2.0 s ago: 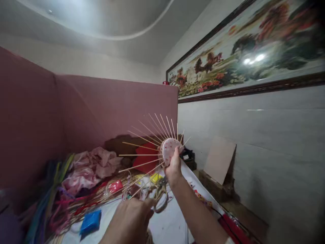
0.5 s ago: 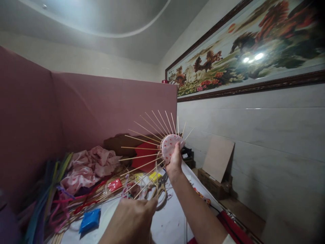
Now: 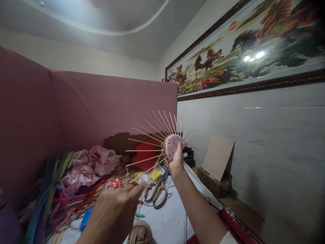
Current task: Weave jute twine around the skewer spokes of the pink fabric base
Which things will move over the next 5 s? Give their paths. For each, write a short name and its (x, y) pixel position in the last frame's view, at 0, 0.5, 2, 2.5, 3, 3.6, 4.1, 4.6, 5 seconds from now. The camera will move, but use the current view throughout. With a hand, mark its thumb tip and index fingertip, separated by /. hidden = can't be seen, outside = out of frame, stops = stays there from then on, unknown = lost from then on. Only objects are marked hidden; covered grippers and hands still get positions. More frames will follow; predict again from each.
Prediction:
pink dotted fabric base with skewer spokes: (173, 146) (174, 146) (150, 153) (150, 155) (150, 157) (151, 156) (151, 156) (150, 157) (151, 153)
jute twine strand: (145, 176) (148, 174) (133, 173) (131, 173) (132, 174) (131, 171) (132, 172) (130, 173) (129, 173)
left hand: (134, 196)/(147, 189) (138, 191)/(150, 188) (132, 172)/(134, 169) (133, 175)/(136, 175) (132, 177)/(133, 176) (133, 180)/(132, 166) (133, 176)/(132, 168) (132, 175)/(133, 168) (128, 174)/(133, 172)
right hand: (180, 142)/(171, 140) (180, 143)/(172, 140) (154, 151)/(147, 152) (149, 154)/(144, 163) (149, 154)/(144, 161) (149, 156)/(142, 157) (150, 155)/(144, 158) (149, 155)/(142, 162) (147, 155)/(142, 161)

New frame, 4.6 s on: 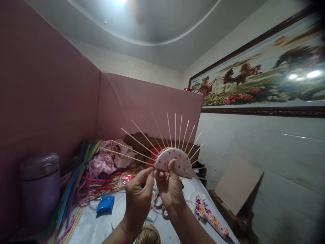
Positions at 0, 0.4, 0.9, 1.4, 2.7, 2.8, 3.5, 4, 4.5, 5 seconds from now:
pink dotted fabric base with skewer spokes: (173, 161) (175, 158) (174, 157) (170, 160) (170, 163) (169, 164) (165, 168) (137, 151) (131, 137) (129, 129)
jute twine strand: (153, 171) (152, 171) (148, 170) (148, 170) (153, 171) (153, 171) (148, 174) (136, 169) (147, 153) (164, 138)
left hand: (156, 174)/(156, 168) (151, 172)/(155, 171) (146, 169)/(146, 171) (148, 171)/(147, 175) (155, 174)/(156, 165) (155, 174)/(155, 166) (152, 170)/(152, 172) (124, 151)/(123, 152) (124, 126)/(125, 122) (129, 105)/(129, 100)
right hand: (173, 159)/(165, 164) (171, 159)/(164, 164) (155, 167)/(155, 171) (153, 166)/(150, 169) (162, 161)/(159, 168) unknown

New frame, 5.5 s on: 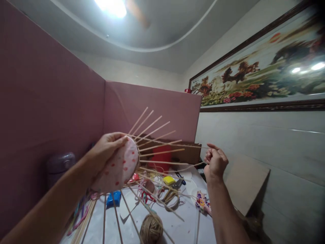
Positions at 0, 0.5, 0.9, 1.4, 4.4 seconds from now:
pink dotted fabric base with skewer spokes: (118, 165) (137, 183) (139, 183) (134, 179) (138, 184)
jute twine strand: (183, 168) (166, 165) (159, 159) (167, 153) (174, 165)
left hand: (131, 138)/(131, 139) (149, 154)/(149, 157) (150, 156)/(152, 158) (146, 151)/(148, 150) (147, 157)/(147, 157)
right hand: (208, 150)/(208, 145) (173, 159)/(174, 158) (162, 163)/(164, 166) (179, 154)/(181, 158) (195, 167)/(198, 175)

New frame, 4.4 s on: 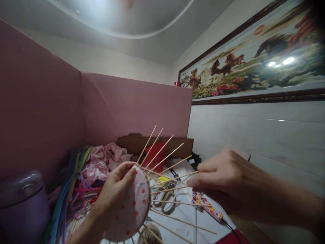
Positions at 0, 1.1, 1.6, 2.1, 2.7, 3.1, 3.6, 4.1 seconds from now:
pink dotted fabric base with skewer spokes: (130, 205) (129, 202) (129, 207) (129, 203) (135, 209) (126, 211) stops
jute twine strand: (173, 180) (176, 177) (166, 194) (156, 213) (159, 211) (167, 193) (173, 172) (173, 180)
left hand: (139, 169)/(139, 167) (136, 169)/(137, 167) (136, 170)/(137, 163) (133, 167)/(134, 161) (142, 181)/(141, 177) (137, 180)/(136, 174) (139, 185)/(137, 179) (136, 184)/(140, 174)
right hand: (200, 184)/(202, 191) (201, 185)/(196, 189) unknown

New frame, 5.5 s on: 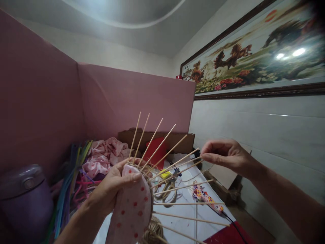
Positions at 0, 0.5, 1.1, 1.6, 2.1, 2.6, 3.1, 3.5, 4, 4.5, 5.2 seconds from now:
pink dotted fabric base with skewer spokes: (132, 204) (133, 204) (126, 206) (121, 203) (123, 203) (128, 197) (127, 187) (129, 192) (128, 194) (132, 188) (135, 190)
jute twine strand: (181, 171) (180, 188) (179, 219) (179, 172) (162, 208) (153, 208) (143, 204) (147, 196) (147, 199) (154, 190) (162, 194)
left hand: (141, 175)/(141, 165) (142, 173)/(141, 164) (139, 173)/(139, 162) (132, 170)/(133, 158) (130, 165)/(126, 164) (128, 159)/(127, 157) (123, 158)/(128, 159) (124, 158)/(127, 157) (127, 158)/(128, 157) (134, 173)/(137, 169) (139, 177)/(141, 173)

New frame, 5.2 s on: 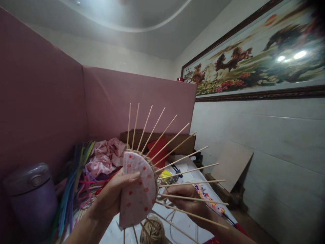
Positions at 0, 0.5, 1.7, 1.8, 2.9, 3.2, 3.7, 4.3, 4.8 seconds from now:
pink dotted fabric base with skewer spokes: (138, 188) (138, 190) (136, 188) (136, 188) (133, 188) (131, 185) (133, 183) (130, 181) (127, 181)
jute twine strand: (164, 193) (169, 190) (182, 169) (186, 168) (157, 212) (161, 200) (186, 175) (185, 174) (166, 202)
left hand: (141, 176)/(144, 173) (142, 178)/(145, 173) (139, 175)/(142, 170) (139, 175)/(142, 171) (134, 170)/(138, 170) (131, 167)/(136, 166) (135, 166)/(141, 166) (131, 166)/(136, 165) (125, 163)/(130, 161)
right hand: (168, 198)/(162, 199) (182, 188)/(175, 187) (207, 162)/(208, 168) (212, 161)/(214, 164) (157, 228)/(165, 233) (168, 205)/(172, 212) (216, 169)/(216, 176) (217, 169)/(216, 174) (179, 206)/(186, 210)

